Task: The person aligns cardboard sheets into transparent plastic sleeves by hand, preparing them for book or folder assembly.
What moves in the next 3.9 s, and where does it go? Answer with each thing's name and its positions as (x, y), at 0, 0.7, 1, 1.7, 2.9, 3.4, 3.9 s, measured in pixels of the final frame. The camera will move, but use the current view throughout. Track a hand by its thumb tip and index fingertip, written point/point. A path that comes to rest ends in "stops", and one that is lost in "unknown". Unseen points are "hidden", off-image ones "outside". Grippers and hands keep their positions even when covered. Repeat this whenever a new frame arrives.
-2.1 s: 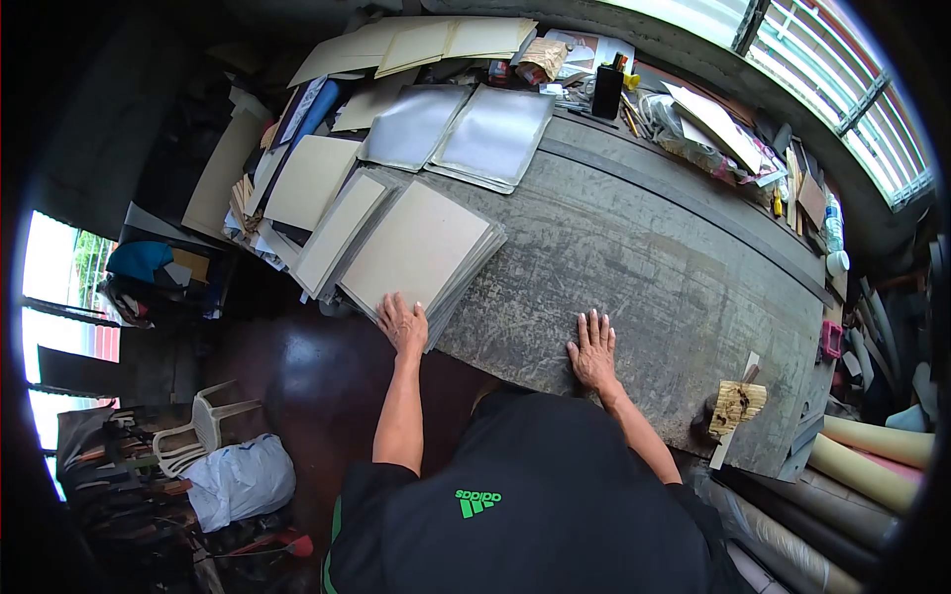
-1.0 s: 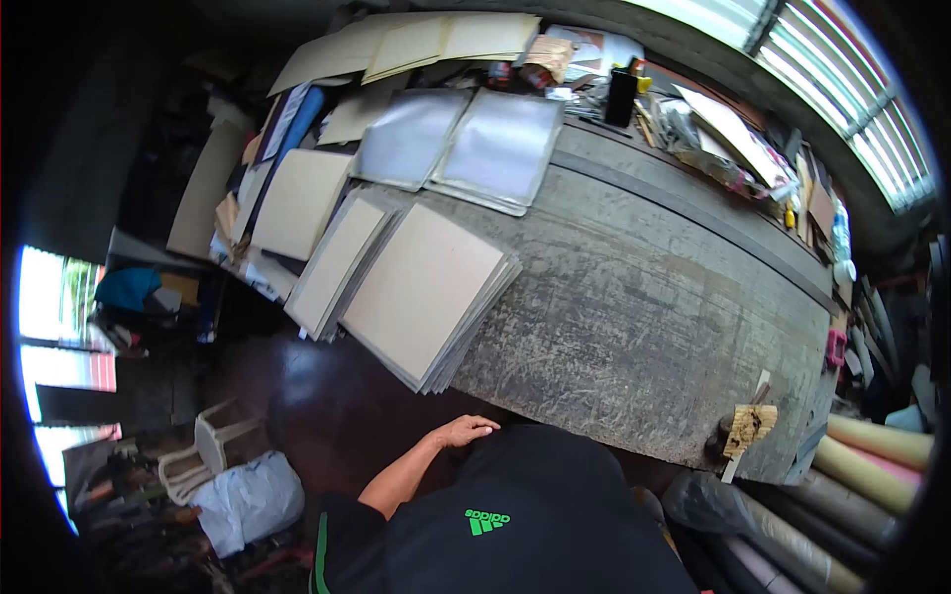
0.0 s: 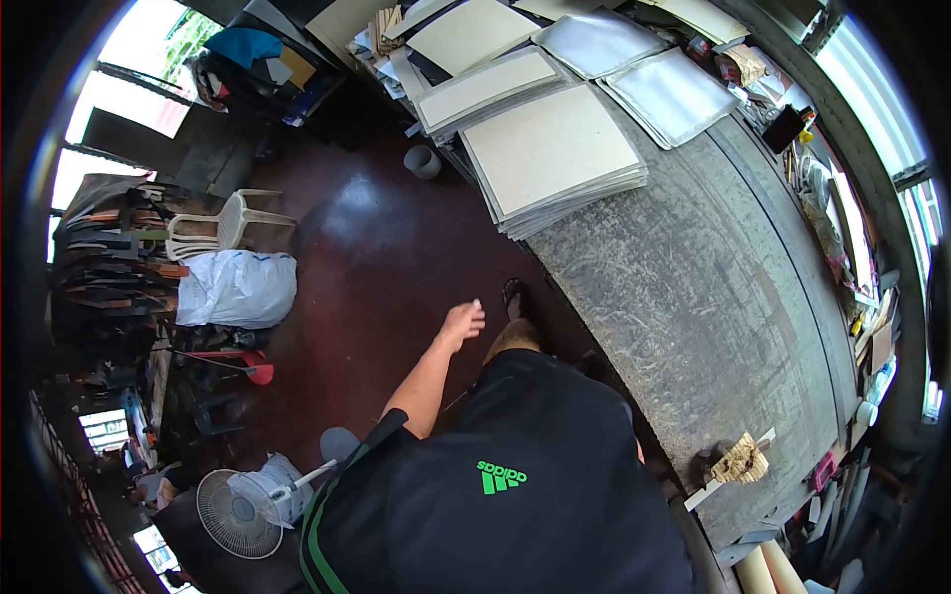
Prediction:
left hand: (477, 300)/(479, 306) (509, 206)/(505, 223) (493, 183)/(468, 176) (501, 181)/(475, 172) (405, 298)/(423, 311) (422, 352)/(445, 361) (341, 321)/(366, 329)
right hand: (601, 438)/(602, 428) (598, 269)/(607, 263) (612, 147)/(623, 136) (611, 144)/(622, 139) (469, 248)/(481, 242) (396, 235)/(402, 239) (376, 228)/(384, 225)

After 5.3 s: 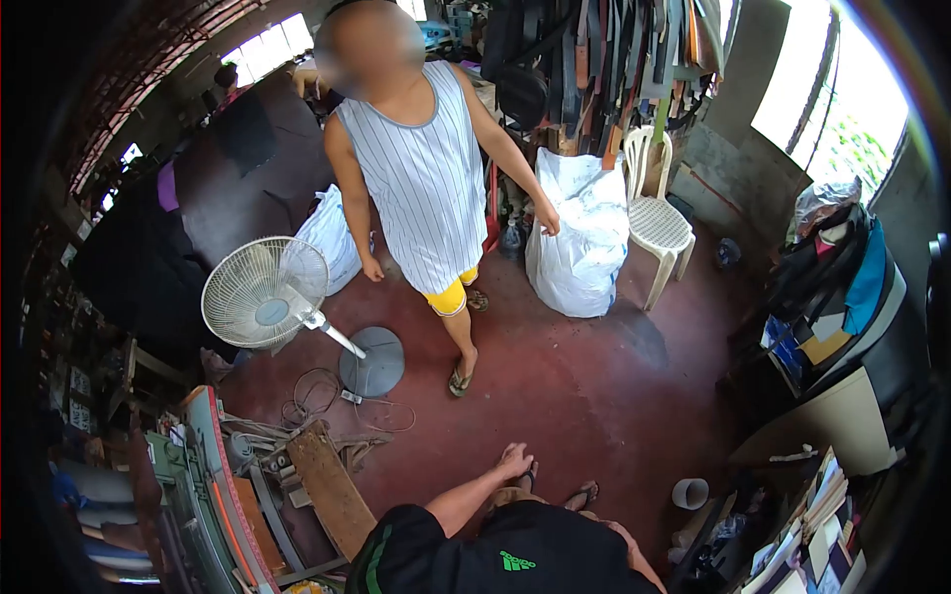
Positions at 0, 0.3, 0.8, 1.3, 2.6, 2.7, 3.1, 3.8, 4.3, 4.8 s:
left hand: (533, 456)/(524, 443) (551, 447)/(547, 434) (531, 579)/(527, 572) outside/(525, 585) (484, 519)/(482, 520) (509, 514)/(508, 518) outside outside outside outside
right hand: (602, 526)/(593, 517) (610, 577)/(599, 563) outside outside outside outside outside outside stops

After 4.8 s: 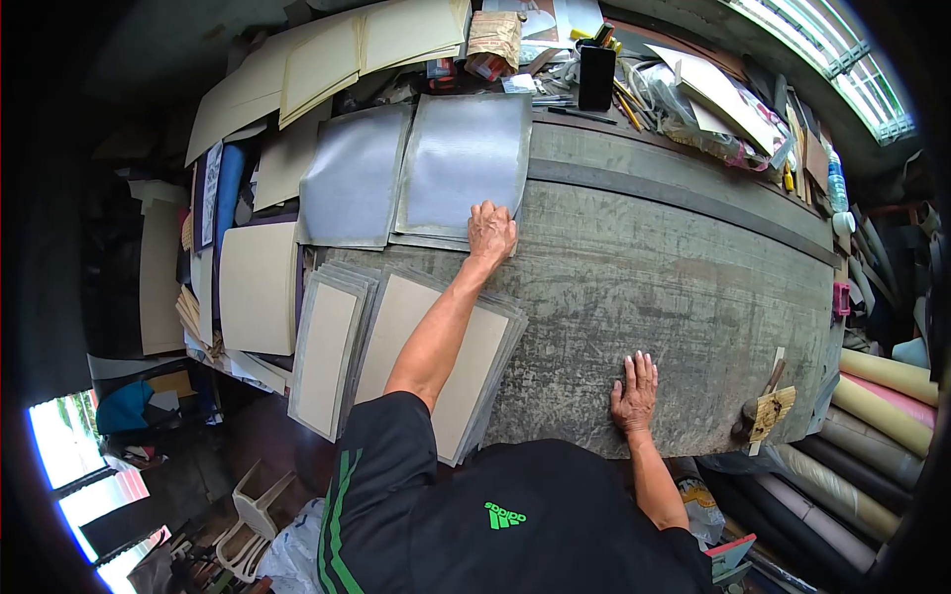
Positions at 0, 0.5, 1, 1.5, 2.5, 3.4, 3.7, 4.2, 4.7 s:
purple cover sheet with silvery backing: (464, 163) (506, 34) (595, 283) (587, 281) (619, 371) stops
second purple cover sheet with silvery backing: hidden (528, 221) (528, 221) (529, 190) (462, 169) stops
stack of beige cardboard sheets: (416, 30) (416, 30) (416, 30) (416, 30) (416, 30) (416, 30) (413, 22) (425, 3) (720, 168)
left hand: (511, 221)/(501, 217) (552, 112)/(549, 113) (600, 354)/(598, 351) (513, 239)/(513, 231) (611, 400)/(611, 363) (419, 86)/(425, 94) (397, 40)/(404, 42) (411, 30)/(417, 23) (651, 168)/(661, 165)
right hand: (619, 383)/(629, 356) (619, 385)/(630, 360) (643, 345)/(620, 336) (600, 331)/(595, 329) (603, 440)/(595, 441) (611, 235)/(625, 212) (610, 238)/(625, 211) (610, 238)/(624, 212) (604, 246)/(620, 228)

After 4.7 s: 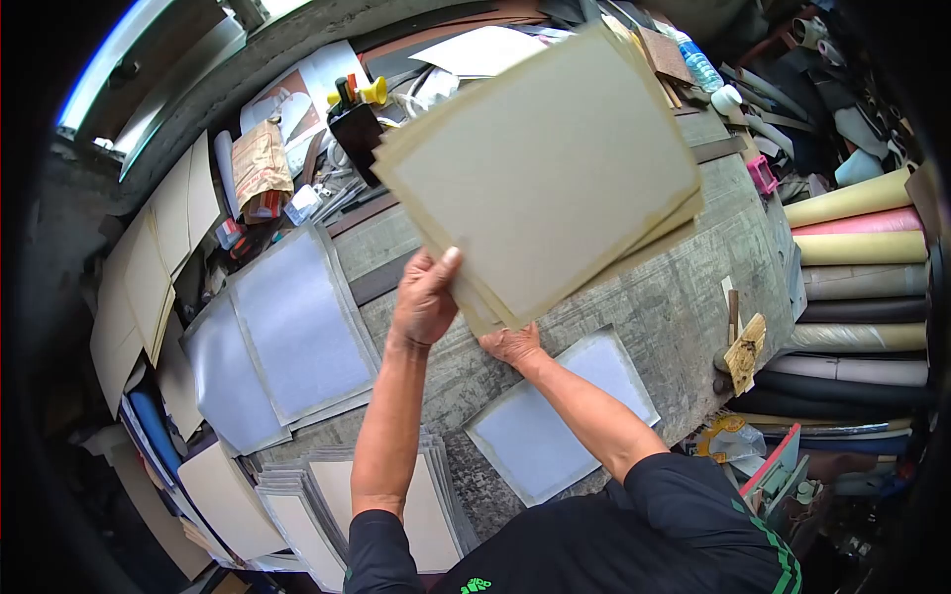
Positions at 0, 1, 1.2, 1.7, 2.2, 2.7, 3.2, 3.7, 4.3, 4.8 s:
stack of beige cardboard sheets: (542, 175) (572, 235) stops
stack of beige cardboard sheets: (146, 285) (146, 285) (147, 285) (139, 289) (284, 252) (730, 224) (720, 205) (720, 228) stops
single beige cardboard sheet: hidden hidden hidden hidden hidden hidden (724, 203) (730, 199) (809, 182) (664, 398)
left hand: (448, 253)/(463, 233) (210, 287)/(217, 283) (157, 314)/(169, 306) (138, 323)/(137, 315) (274, 427)/(264, 394) (695, 257)/(691, 240) (687, 251)/(671, 234) (683, 338)/(678, 322) (732, 331)/(715, 310) (618, 455)/(595, 437)
right hand: (472, 321)/(479, 290) (471, 312)/(470, 280) (474, 311)/(470, 279) (473, 312)/(469, 279) (464, 390)/(457, 365) (762, 368)/(755, 347) (711, 271)/(713, 234) (742, 246)/(738, 230) (865, 245)/(871, 233) (751, 372)/(743, 346)

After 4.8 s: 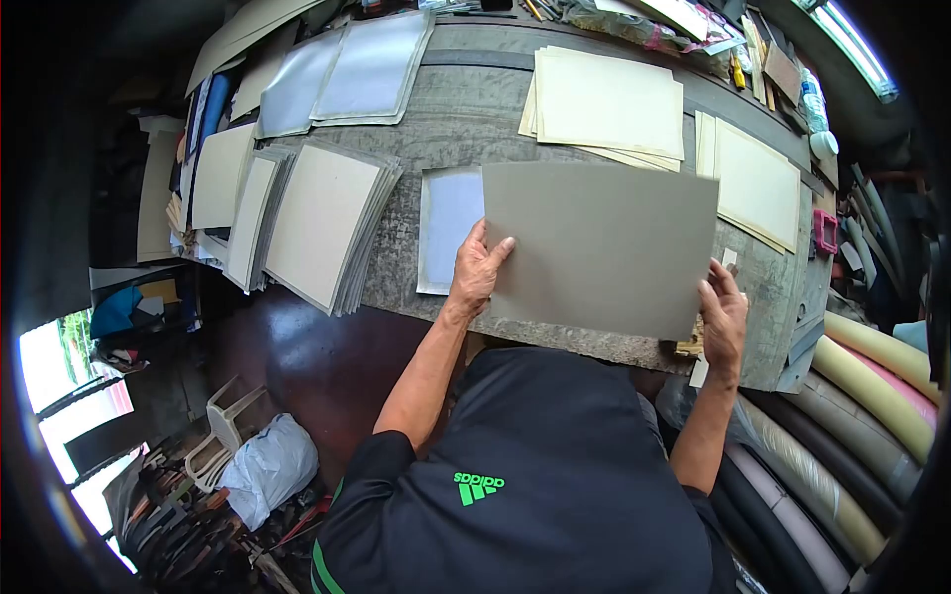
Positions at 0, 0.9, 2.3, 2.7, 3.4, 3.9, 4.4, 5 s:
single beige cardboard sheet: (597, 248) (501, 234) stops
left hand: (515, 237)/(508, 211) (419, 227)/(419, 217) (424, 229)/(423, 221) (426, 228)/(422, 221) (426, 228)/(423, 226) (425, 227)/(423, 225) (469, 209)/(468, 187) (452, 198)/(447, 167)
right hand: (701, 284)/(705, 258) (588, 233)/(590, 229) (588, 233)/(592, 229) (587, 232)/(592, 229) (587, 233)/(592, 228) (542, 213)/(566, 181) stops

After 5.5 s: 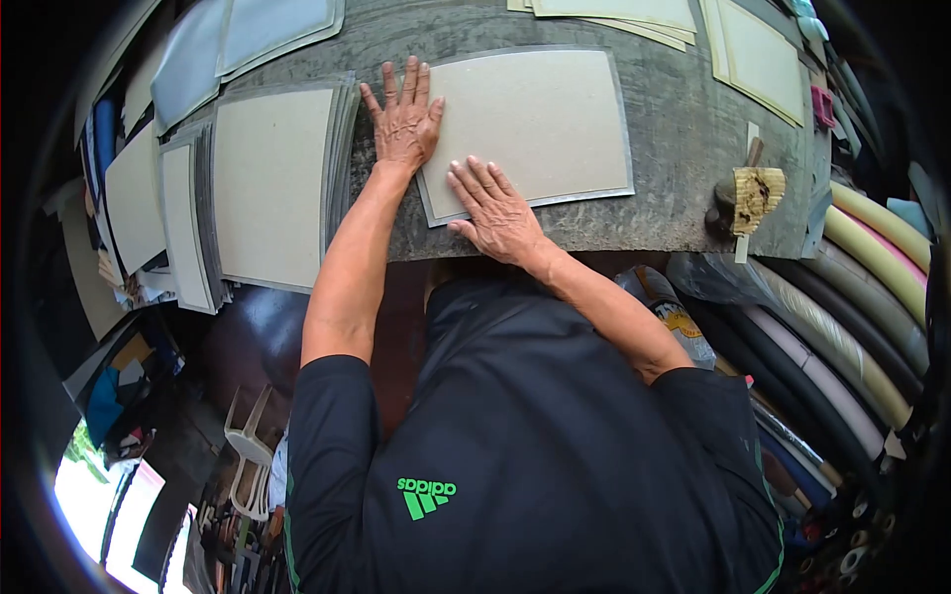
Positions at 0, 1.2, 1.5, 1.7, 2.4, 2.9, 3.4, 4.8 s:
purple cover sheet with silvery backing: (523, 131) (523, 131) (523, 131) (523, 131) (519, 133) (567, 104) (530, 157) (521, 144)
single beige cardboard sheet: (523, 131) (523, 131) (523, 131) (523, 131) (520, 131) (570, 109) hidden hidden
left hand: (441, 99)/(427, 62) (466, 91)/(437, 52) (471, 102)/(441, 65) (488, 169)/(468, 128) (403, 72)/(405, 65) (390, 78)/(394, 62) (455, 260)/(459, 227) (568, 157)/(563, 113)
right hand: (459, 225)/(460, 174) (558, 78)/(588, 45) (520, 124)/(543, 85) (541, 171)/(549, 128) (610, 53)/(600, 37) (723, 56)/(714, 44) (630, 249)/(625, 233) (583, 105)/(609, 70)

